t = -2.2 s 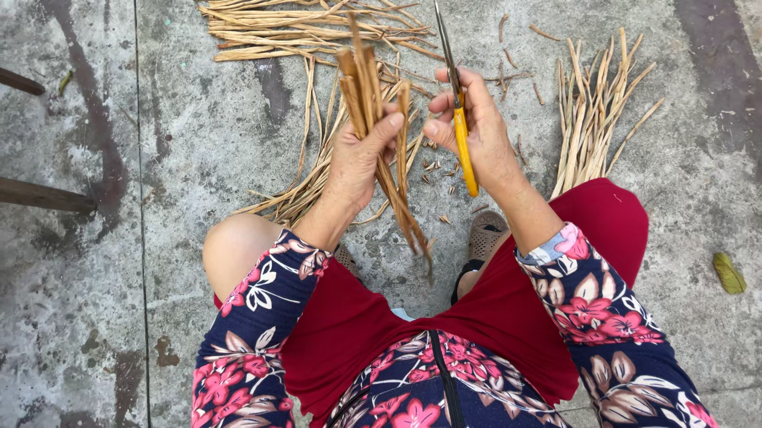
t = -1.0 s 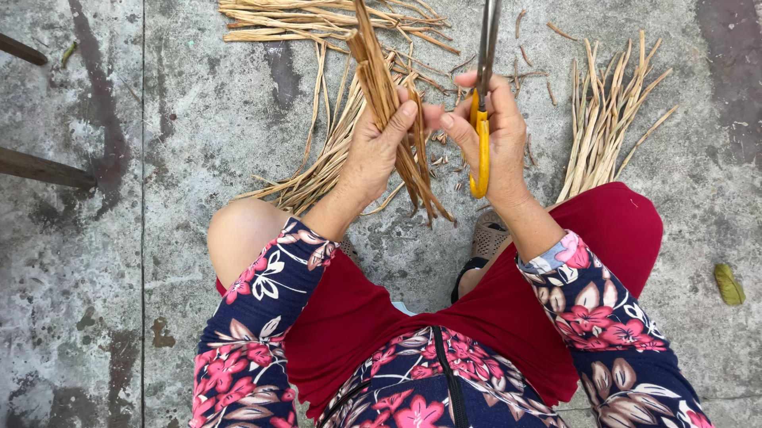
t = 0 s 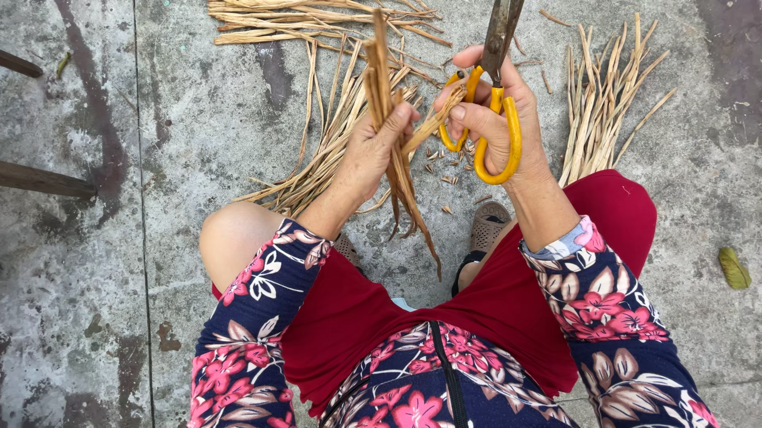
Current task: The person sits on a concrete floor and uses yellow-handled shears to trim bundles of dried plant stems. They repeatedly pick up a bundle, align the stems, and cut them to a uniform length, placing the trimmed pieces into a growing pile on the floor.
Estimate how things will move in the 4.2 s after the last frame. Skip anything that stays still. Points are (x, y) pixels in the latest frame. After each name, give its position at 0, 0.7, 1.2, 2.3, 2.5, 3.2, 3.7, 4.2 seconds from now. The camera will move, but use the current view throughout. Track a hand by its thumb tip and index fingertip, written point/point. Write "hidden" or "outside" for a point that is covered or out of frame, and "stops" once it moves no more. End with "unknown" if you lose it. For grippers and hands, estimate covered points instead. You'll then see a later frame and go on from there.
yellow-handled shears: (491, 90) (447, 119) (530, 119) (461, 132) (471, 109) (445, 113) (437, 115) (466, 94)
thick bundle of dried stems: (391, 137) (388, 130) (354, 135) (387, 158) (377, 97) (378, 127) (387, 123) (388, 117)
left hand: (407, 110)/(417, 119) (415, 111)/(415, 110) (393, 102)/(387, 107) (403, 124)/(394, 122) (391, 43)/(389, 46) (401, 94)/(398, 87) (414, 98)/(408, 94) (406, 103)/(414, 97)
right hand: (455, 110)/(462, 59) (419, 130)/(431, 91) (507, 73)/(511, 74) (458, 157)/(470, 106) (468, 127)/(479, 81) (429, 145)/(452, 80) (426, 131)/(440, 88) (437, 112)/(461, 67)

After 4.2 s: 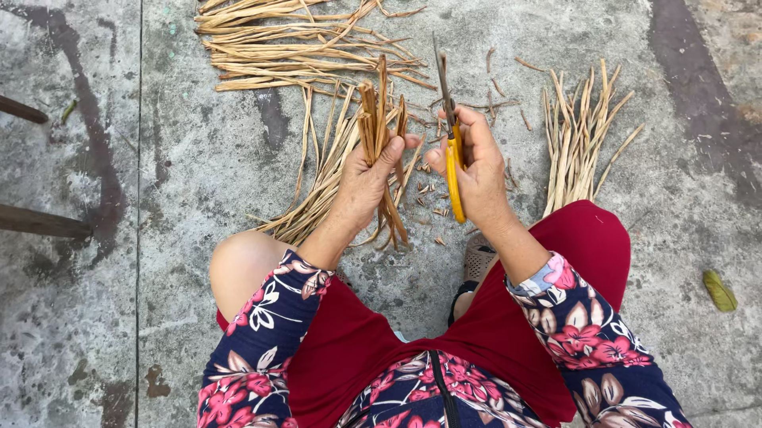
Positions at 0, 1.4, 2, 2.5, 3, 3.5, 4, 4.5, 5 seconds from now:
yellow-handled shears: (452, 133) (459, 123) (450, 151) (433, 163) (445, 155) (480, 141) (479, 127) (489, 123) (492, 126)
thick bundle of dried stems: (381, 155) (397, 175) (382, 165) (379, 163) (384, 166) (409, 182) (409, 196) (393, 190) (377, 180)
left hand: (397, 142)/(405, 136) (426, 171)/(425, 156) (401, 145)/(404, 139) (402, 146)/(403, 139) (403, 146)/(408, 141) (429, 170)/(440, 159) (420, 175)/(440, 187) (400, 154)/(410, 165) (402, 149)/(404, 145)
right hand: (426, 150)/(446, 109) (432, 146)/(447, 103) (419, 168)/(437, 121) (403, 184)/(427, 136) (420, 164)/(430, 147) (442, 143)/(464, 111) (447, 146)/(458, 107) (459, 147)/(468, 103) (461, 146)/(468, 103)

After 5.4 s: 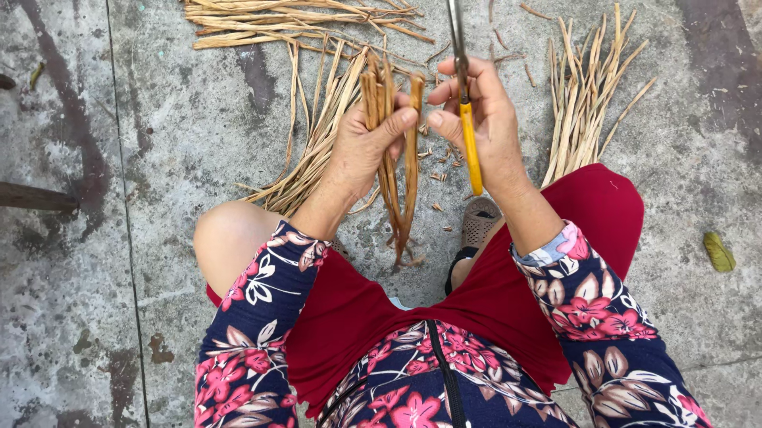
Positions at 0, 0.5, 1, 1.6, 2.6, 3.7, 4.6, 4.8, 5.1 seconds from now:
yellow-handled shears: (466, 105) (426, 128) (436, 118) (455, 106) (424, 133) (452, 104) (425, 105) (443, 94) (390, 144)
thick bundle of dried stems: (388, 149) (374, 142) (380, 144) (402, 148) (369, 138) (379, 148) (393, 132) (400, 121) (372, 149)
left hand: (409, 113)/(409, 106) (387, 95)/(382, 88) (393, 100)/(393, 95) (424, 122)/(410, 102) (380, 94)/(379, 88) (400, 119)/(400, 103) (406, 147)/(397, 80) (405, 135)/(399, 117) (377, 156)/(373, 154)
right hand: (426, 118)/(443, 70) (392, 151)/(416, 99) (408, 130)/(420, 114) (413, 116)/(437, 78) (390, 157)/(415, 102) (418, 119)/(434, 70) (398, 122)/(411, 80) (416, 106)/(440, 59) (394, 155)/(383, 120)

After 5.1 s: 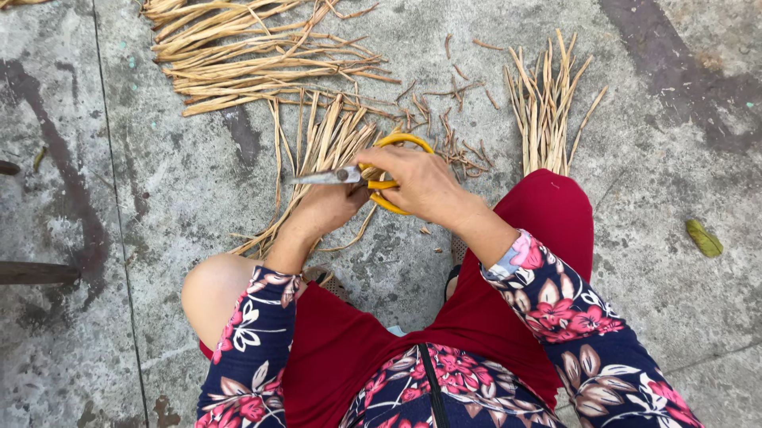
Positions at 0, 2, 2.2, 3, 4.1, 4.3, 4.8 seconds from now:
yellow-handled shears: (369, 177) (642, 136) (598, 119) (470, 117) (470, 86) (454, 73) (402, 111)
thin bundle of long dried stems: hidden hidden hidden (343, 211) (361, 132) (369, 114) (368, 156)
left hand: (362, 190)/(358, 189) outside (356, 183)/(358, 165) (371, 221)/(348, 196) (381, 111)/(381, 123) (386, 103)/(395, 110) (378, 155)/(384, 142)
right hand: (374, 186)/(358, 156) (646, 86)/(646, 89) (563, 74)/(563, 78) (454, 130)/(452, 111) (444, 99)/(455, 86) (430, 90)/(440, 76) (383, 135)/(389, 107)

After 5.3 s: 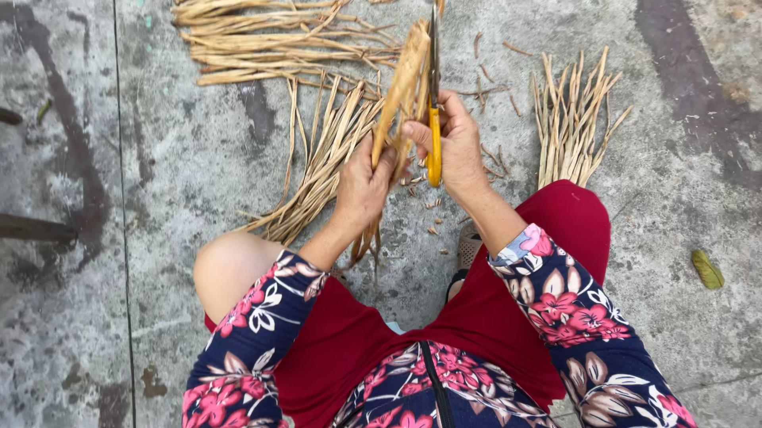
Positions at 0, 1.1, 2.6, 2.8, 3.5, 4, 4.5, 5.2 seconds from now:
yellow-handled shears: (435, 111) (436, 156) (424, 165) (422, 167) (460, 127) (467, 107) (459, 122) (434, 158)
thin bundle of long dried stems: (391, 143) (354, 145) (361, 151) (362, 151) (382, 162) (409, 182) (352, 159) (355, 157)
left hand: (388, 151)/(391, 145) (364, 119)/(372, 110) (377, 127)/(382, 121) (379, 128)/(383, 121) (392, 143)/(404, 139) (419, 180)/(442, 191) (373, 129)/(376, 132) (373, 126)/(374, 117)
right hand: (403, 125)/(420, 101) (411, 175)/(421, 126) (394, 189)/(418, 132) (391, 191)/(419, 136) (426, 135)/(443, 104) (436, 127)/(449, 90) (424, 147)/(443, 108) (402, 177)/(419, 129)

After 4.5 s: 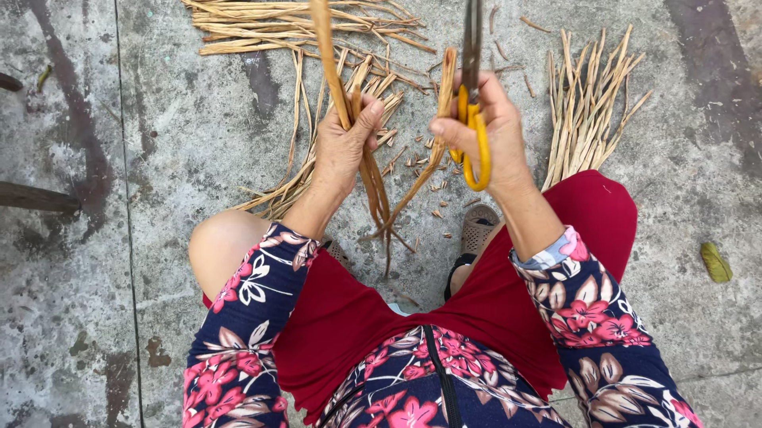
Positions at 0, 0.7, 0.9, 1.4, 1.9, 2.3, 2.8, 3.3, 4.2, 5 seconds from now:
yellow-handled shears: (469, 101) (441, 139) (429, 144) (426, 145) (463, 123) (447, 126) (460, 104) (463, 105) (425, 142) (458, 127)
thin bundle of long dried stems: (357, 137) (360, 135) (366, 133) (369, 133) (383, 142) (394, 150) (400, 150) (365, 136) (366, 135) (381, 134)
left hand: (380, 106)/(382, 109) (379, 103)/(381, 94) (386, 107)/(385, 99) (386, 106)/(382, 101) (400, 114)/(410, 110) (409, 155)/(408, 93) (416, 132)/(421, 98) (391, 112)/(383, 111) (386, 110)/(386, 100) (402, 115)/(402, 97)
right hand: (432, 127)/(453, 86) (408, 157)/(427, 108) (400, 165)/(422, 112) (395, 161)/(414, 135) (424, 127)/(443, 102) (409, 132)/(431, 96) (426, 119)/(439, 86) (427, 122)/(443, 88) (392, 163)/(421, 112) (417, 131)/(436, 103)

